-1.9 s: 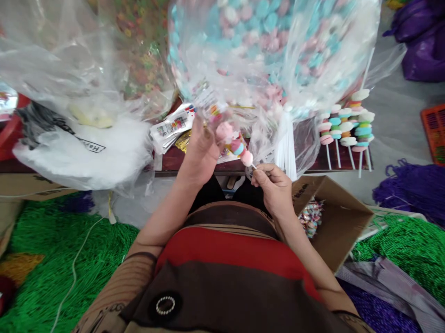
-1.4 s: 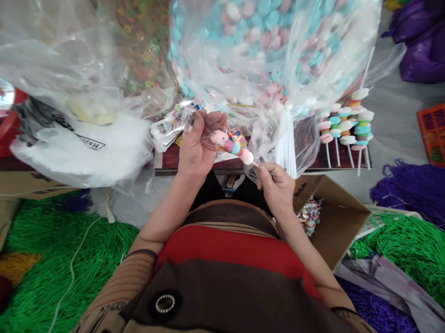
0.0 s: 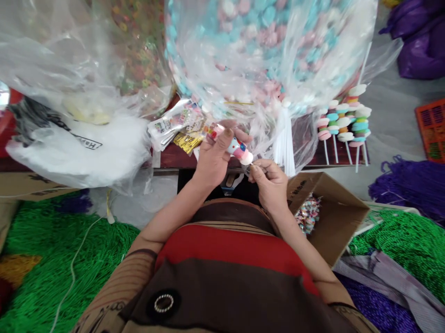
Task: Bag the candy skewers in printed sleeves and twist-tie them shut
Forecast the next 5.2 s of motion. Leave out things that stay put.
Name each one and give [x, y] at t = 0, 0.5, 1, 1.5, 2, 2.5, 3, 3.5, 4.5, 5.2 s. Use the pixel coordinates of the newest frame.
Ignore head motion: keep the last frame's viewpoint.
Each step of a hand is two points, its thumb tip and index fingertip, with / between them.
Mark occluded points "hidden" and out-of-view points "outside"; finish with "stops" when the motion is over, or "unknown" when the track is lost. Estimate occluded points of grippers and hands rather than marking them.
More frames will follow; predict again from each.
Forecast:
pastel candy skewer: [232, 145] [232, 139] [231, 149] [232, 119] [237, 124] [237, 122] [228, 144] [222, 135] [230, 146] [224, 143]
clear printed sleeve: [219, 135] [225, 129] [228, 145] [232, 119] [237, 124] [237, 122] [229, 145] [225, 137] [232, 148] [226, 145]
left hand: [233, 122]/[234, 127] [248, 137]/[250, 141] [219, 112]/[231, 121] [256, 154]/[248, 161] [240, 134]/[250, 125] [259, 150]/[258, 155] [203, 94]/[208, 104] [203, 81]/[207, 91] [227, 94]/[228, 99] [215, 100]/[217, 100]
right hand: [250, 165]/[250, 167] [251, 163]/[248, 167] [245, 167]/[240, 171] [256, 162]/[250, 167] [256, 166]/[250, 171] [248, 169]/[241, 169] [254, 165]/[250, 163] [238, 160]/[232, 147] [240, 153]/[236, 145] [229, 153]/[232, 144]

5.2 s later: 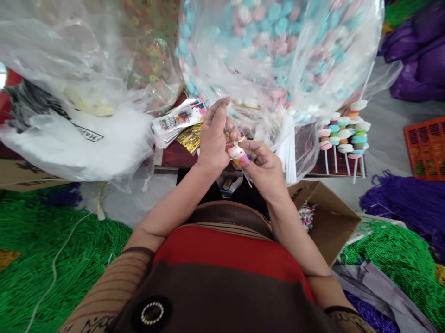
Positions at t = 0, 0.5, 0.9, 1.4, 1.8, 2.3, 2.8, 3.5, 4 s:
pastel candy skewer: [232, 144] [229, 135] [235, 126] [238, 122] [270, 135] [279, 145] [276, 144] [246, 142] [239, 146]
clear printed sleeve: [233, 147] [230, 137] [236, 128] [238, 122] [270, 135] [279, 145] [276, 144] [246, 142] [239, 146]
left hand: [226, 101]/[229, 101] [230, 102]/[227, 106] [252, 118]/[246, 119] [256, 136]/[255, 149] [263, 163]/[259, 172] [263, 176]/[277, 153] [272, 169]/[260, 173] [236, 114]/[232, 103] [232, 119]/[235, 112]
right hand: [236, 155]/[238, 147] [237, 163]/[231, 171] [242, 167]/[236, 170] [246, 166]/[243, 176] [277, 140]/[268, 128] [287, 126]/[280, 121] [278, 128]/[269, 118] [253, 162]/[244, 150] [246, 160]/[237, 152]

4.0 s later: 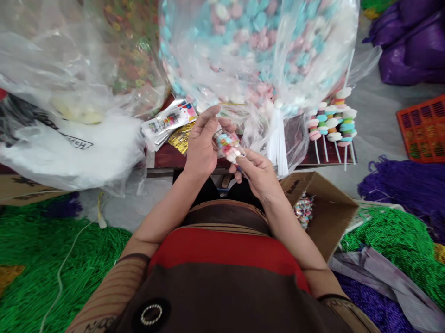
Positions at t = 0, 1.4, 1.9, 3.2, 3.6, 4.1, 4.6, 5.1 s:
pastel candy skewer: [226, 143] [218, 137] [223, 138] [221, 150] [222, 150] [230, 136] [229, 125] [227, 128]
clear printed sleeve: [226, 143] [221, 139] [227, 140] [224, 153] [225, 152] [233, 138] [230, 127] [228, 130]
left hand: [216, 117]/[219, 110] [199, 111]/[197, 103] [203, 113]/[200, 98] [208, 116]/[203, 105] [209, 116]/[204, 107] [228, 122]/[233, 126] [246, 138]/[242, 148] [240, 144]/[237, 152]
right hand: [234, 156]/[226, 149] [245, 157]/[242, 160] [246, 156]/[242, 158] [231, 176]/[224, 163] [235, 172]/[234, 183] [241, 161]/[237, 160] [244, 163]/[242, 166] [243, 161]/[242, 166]

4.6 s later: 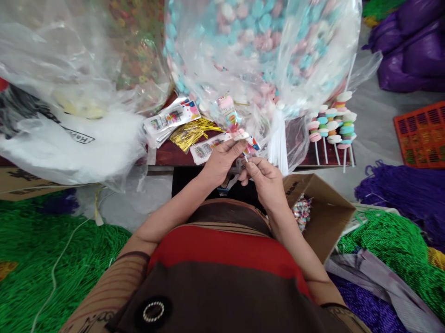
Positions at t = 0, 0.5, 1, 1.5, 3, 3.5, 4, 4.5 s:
pastel candy skewer: [233, 124] [231, 126] [225, 129] [263, 144] [164, 106] [167, 107] [170, 110] [172, 109]
clear printed sleeve: [234, 126] [232, 128] [225, 129] [263, 144] [163, 103] [166, 104] [169, 107] [171, 108]
left hand: [250, 136]/[245, 147] [244, 143]/[240, 151] [247, 138]/[246, 142] [264, 167]/[258, 180] [171, 115]/[174, 127] [173, 115]/[178, 127] [175, 116]/[180, 130] [177, 122]/[181, 132]
right hand: [247, 161]/[244, 165] [246, 159]/[244, 165] [239, 163]/[239, 169] [273, 144]/[253, 137] [209, 126]/[209, 131] [213, 129]/[211, 130] [212, 129]/[210, 130] [207, 130]/[205, 130]

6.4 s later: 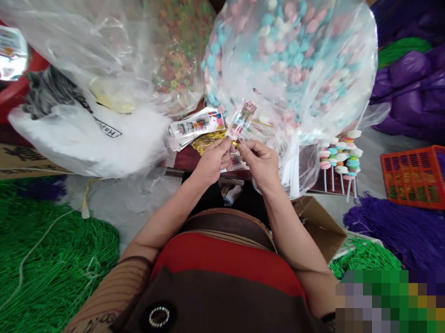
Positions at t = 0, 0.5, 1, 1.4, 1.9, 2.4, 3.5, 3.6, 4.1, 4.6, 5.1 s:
pastel candy skewer: [241, 122] [258, 140] [251, 118] [241, 129] [236, 126] [240, 126] hidden hidden hidden hidden hidden
clear printed sleeve: [241, 122] [258, 140] [251, 118] [241, 129] [236, 129] [241, 129] hidden hidden hidden hidden hidden
gold twist tie: [235, 143] [240, 157] [239, 140] [237, 150] [238, 153] [246, 153] hidden hidden hidden hidden hidden
clear printed sleeve: hidden hidden hidden hidden hidden hidden [238, 155] [239, 155] [256, 156] [263, 160] [266, 157]
left hand: [233, 131]/[232, 151] [242, 149]/[230, 172] unknown
right hand: [238, 145]/[236, 150] [240, 156]/[236, 160] [242, 140]/[238, 147] [239, 149]/[236, 154] [245, 149]/[241, 150] [252, 152]/[248, 153] [333, 223]/[333, 227] [336, 214]/[332, 213] [273, 156]/[264, 157] [286, 155]/[280, 165] [276, 161]/[270, 164]

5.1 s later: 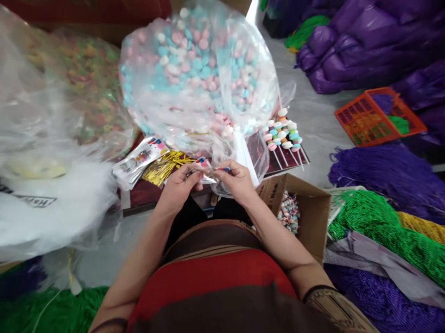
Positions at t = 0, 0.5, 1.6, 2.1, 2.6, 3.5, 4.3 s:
clear printed sleeve: [204, 168] [211, 175] [200, 168] [198, 171] [198, 172] [199, 171] [203, 171]
pastel candy skewer: hidden [280, 139] [285, 140] [272, 151] [242, 172] [242, 172] [225, 175]
left hand: [204, 170]/[202, 175] [211, 169]/[206, 177] [184, 155]/[191, 167] [181, 158]/[188, 172] [177, 160]/[186, 171] [188, 163]/[188, 178] [190, 162]/[203, 162]
right hand: [211, 170]/[215, 171] [226, 161]/[233, 184] [287, 159]/[283, 161] [278, 166]/[276, 168] [268, 174]/[265, 175] [271, 173]/[273, 173] [254, 182]/[252, 180]

